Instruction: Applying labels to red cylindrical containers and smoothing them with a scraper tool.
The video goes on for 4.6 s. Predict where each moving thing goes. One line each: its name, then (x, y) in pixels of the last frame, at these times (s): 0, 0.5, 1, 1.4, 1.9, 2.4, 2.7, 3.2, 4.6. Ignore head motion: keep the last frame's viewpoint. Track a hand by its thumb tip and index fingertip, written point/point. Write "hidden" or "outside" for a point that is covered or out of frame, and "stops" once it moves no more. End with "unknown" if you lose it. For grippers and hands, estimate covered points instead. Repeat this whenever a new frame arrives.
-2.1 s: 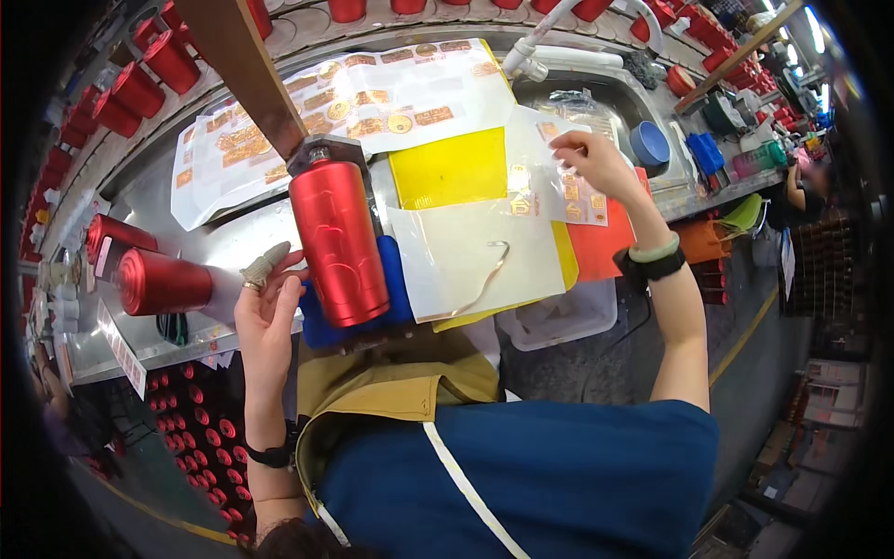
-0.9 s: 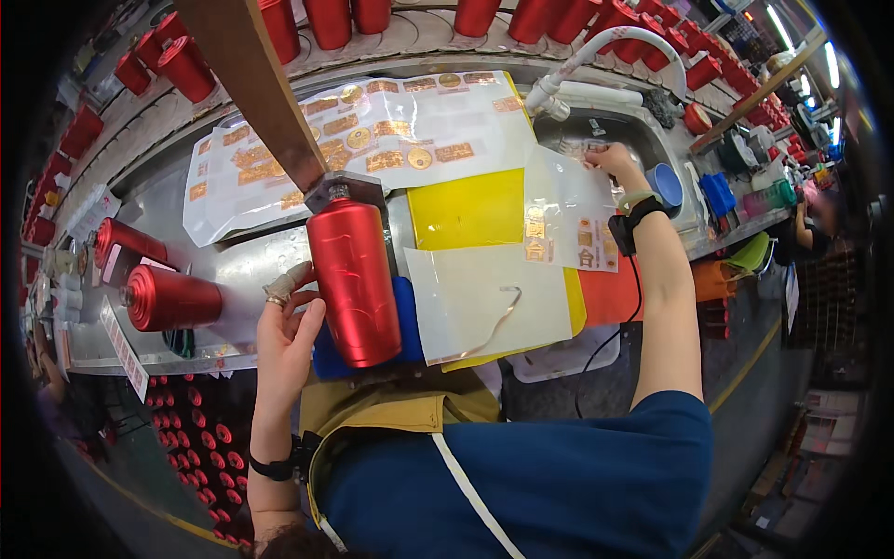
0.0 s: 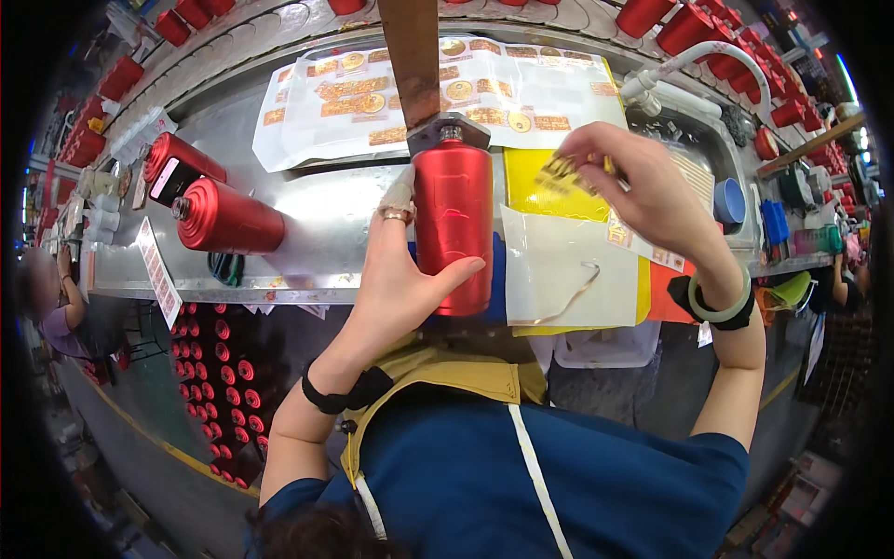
gold Chinese character decal: (562, 172) (469, 214) (485, 230) (461, 198) (459, 203) (458, 202) (457, 202) (459, 205) (462, 214)
dark flat scraper: hidden (560, 194) (568, 201) (508, 168) (513, 170) (512, 171) (512, 169) (513, 171) (521, 205)
left hand: (469, 264)/(415, 170) (445, 224)/(433, 172) (380, 196)/(415, 166) (474, 231)/(430, 166) (472, 228)/(429, 169) (471, 231)/(428, 169) (472, 227)/(427, 170) (444, 214)/(422, 170) (436, 185)/(427, 149)
right hand: (587, 173)/(569, 150) (509, 211)/(512, 203) (508, 209)/(498, 191) (468, 177)/(459, 153) (465, 172)/(461, 150) (463, 171)/(459, 150) (463, 170)/(459, 149) (462, 171)/(460, 148) (464, 186)/(486, 157)

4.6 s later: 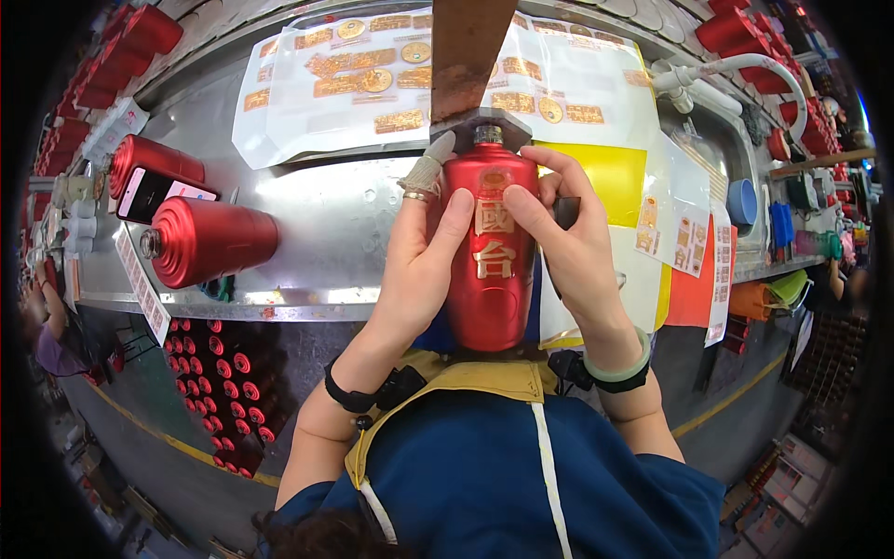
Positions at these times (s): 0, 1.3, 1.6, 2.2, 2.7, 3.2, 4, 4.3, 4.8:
gold Chinese character decal: (494, 228) (495, 228) (494, 228) (496, 228) (497, 228) (496, 227) (478, 215) stops
dark flat scraper: (563, 221) (568, 221) (564, 217) (564, 213) (566, 204) (557, 241) (556, 242) (556, 250) (566, 278)
left hand: (467, 196)/(449, 143) (474, 180)/(462, 142) (471, 173)/(464, 147) (477, 171)/(468, 145) (476, 167)/(468, 146) (498, 248)/(497, 176) (473, 205)/(449, 136) (469, 207)/(446, 142) (516, 237)/(458, 164)
right hand: (500, 197)/(519, 157) (513, 189)/(520, 154) (502, 185)/(515, 154) (504, 178)/(514, 154) (498, 181)/(512, 155) (578, 177)/(535, 156) (512, 218)/(521, 181) (505, 243)/(524, 183) (535, 249)/(535, 185)

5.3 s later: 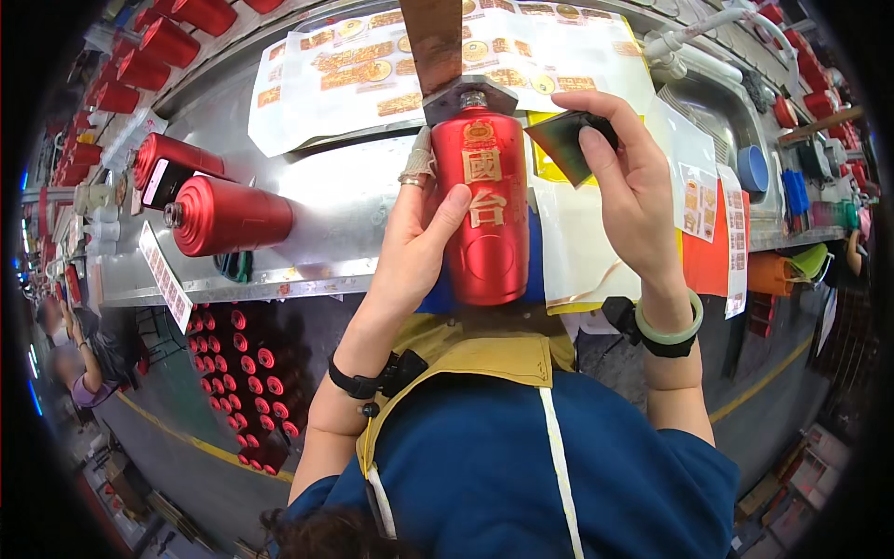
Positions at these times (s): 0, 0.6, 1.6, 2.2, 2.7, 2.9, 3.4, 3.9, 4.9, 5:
red bottle: (482, 207) (485, 205) (485, 206) (481, 205) (507, 181) (505, 182) (498, 208) (476, 211) stops
red bottle: (230, 217) (230, 217) (230, 217) (230, 217) (230, 217) (230, 217) (230, 217) (230, 217) (166, 252) (157, 260)
gold Chinese character decal: (483, 175) (486, 175) (490, 176) (485, 173) (510, 163) (505, 164) (494, 169) (482, 175) stops
dark flat scraper: (570, 143) (553, 183) (486, 255) (582, 107) (616, 135) (617, 134) (610, 121) (466, 122) (564, 195) (569, 195)
left hand: (464, 183)/(446, 135) (477, 194)/(458, 147) (399, 174)/(442, 144) (468, 195)/(444, 140) (556, 288)/(536, 189) (549, 293)/(535, 202) (537, 199)/(506, 122) (424, 186)/(422, 152) (220, 223)/(164, 252) (194, 230)/(149, 264)
right hand: (580, 134)/(560, 107) (498, 199)/(525, 137) (515, 242)/(486, 235) (592, 116)/(586, 95) (624, 140)/(631, 119) (627, 140)/(634, 118) (618, 125)/(625, 101) (490, 126)/(468, 99) (552, 198)/(555, 176) (562, 195)/(565, 173)

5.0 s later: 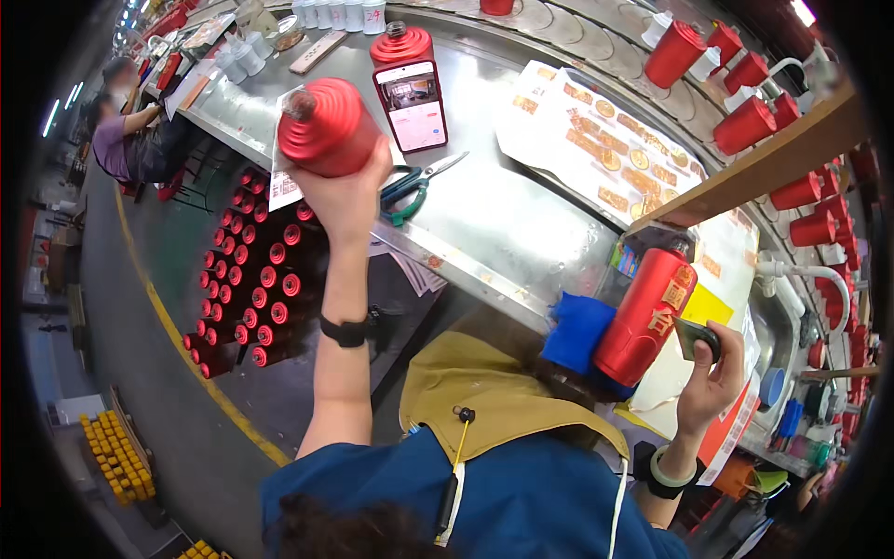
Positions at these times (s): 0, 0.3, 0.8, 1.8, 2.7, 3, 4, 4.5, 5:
red bottle: (645, 316) (645, 316) (645, 316) (645, 316) (652, 316) (656, 310) (669, 321) (665, 319) (659, 317)
red bottle: (332, 131) (315, 129) stops
gold Chinese character decal: (673, 300) (673, 300) (673, 300) (673, 300) (677, 300) (679, 299) (692, 306) (688, 303) (681, 300)
dark flat scraper: (697, 340) (678, 338) (670, 336) (692, 340) (646, 328) (665, 328) (722, 327) (708, 343) (698, 337)
left hand: (402, 145)/(321, 126) (351, 122)/(289, 118) (421, 134)/(341, 101) (456, 165)/(374, 119) (611, 368)/(624, 285) (604, 365)/(621, 282) (629, 366)/(672, 300) (632, 356)/(669, 309) (645, 323)/(656, 272)
right hand: (693, 337)/(703, 326) (682, 337)/(691, 327) (673, 335)/(685, 325) (693, 340)/(704, 330) (656, 329)/(664, 312) (639, 346)/(643, 336) (720, 326)/(733, 322) (711, 343)/(722, 338) (706, 334)/(715, 325)

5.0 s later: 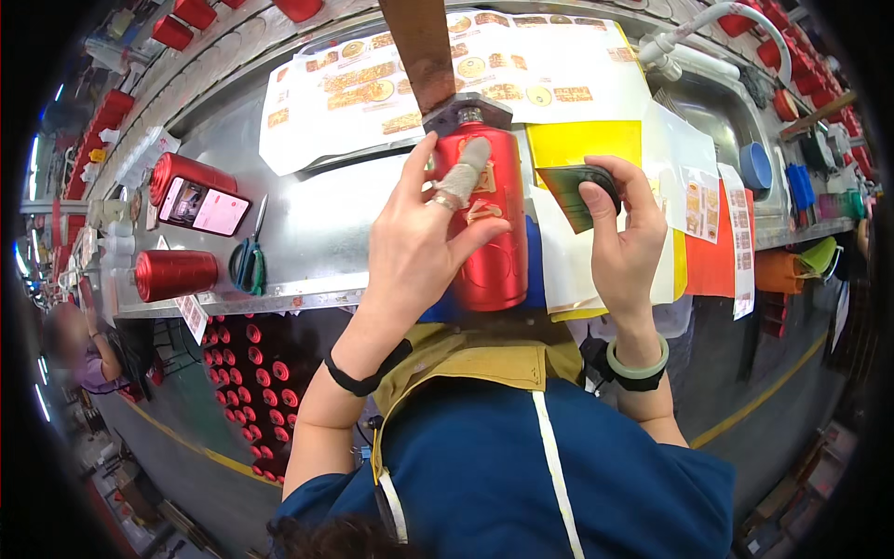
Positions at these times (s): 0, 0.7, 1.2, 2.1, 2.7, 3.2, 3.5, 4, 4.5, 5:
gold Chinese character decal: (482, 184) (480, 183) (478, 195) (467, 190) (467, 193) (463, 197) (469, 192) stops
round gold emblem decal: hidden hidden hidden hidden (661, 98) (652, 85) (653, 83) (586, 86) (511, 231) (490, 256)
dark flat scraper: (577, 193) (522, 188) (477, 186) (617, 137) hidden hidden hidden hidden (601, 224) (581, 244)
left hand: (496, 223)/(465, 164) (356, 202)/(412, 160) (359, 220)/(418, 172) (505, 225)/(446, 167) (508, 230)/(460, 183) (503, 233)/(456, 191) (509, 229)/(451, 170) (546, 161)/(526, 55) (460, 219)/(435, 165) (435, 255)/(429, 216)
right hand: (583, 184)/(591, 164) (464, 249)/(446, 229) (504, 200)/(486, 192) (616, 142)/(599, 120) (668, 95)/(654, 87) (639, 89)/(647, 96) (632, 89)/(649, 98) (630, 87)/(625, 74) (547, 247)/(548, 238) (540, 250)/(551, 251)

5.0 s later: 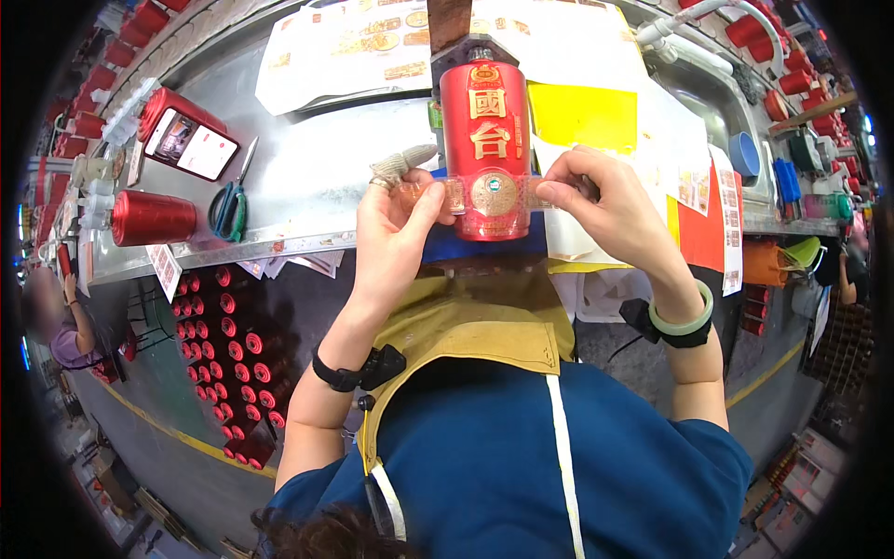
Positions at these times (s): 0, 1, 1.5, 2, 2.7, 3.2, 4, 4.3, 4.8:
round gold emblem decal: (493, 194) (497, 195) (512, 197) (512, 195) (497, 197) stops
left hand: (436, 189)/(431, 152) (451, 191)/(440, 164) (464, 194)/(452, 172) (462, 190)/(455, 168) (450, 191)/(445, 171) (450, 190)/(445, 168) (449, 191)/(444, 167) (449, 190)/(444, 168) (451, 190)/(438, 172)
right hand: (544, 190)/(555, 195) (536, 185)/(535, 192) (545, 187)/(547, 197) (546, 188)/(549, 193) (538, 187)/(537, 192) stops

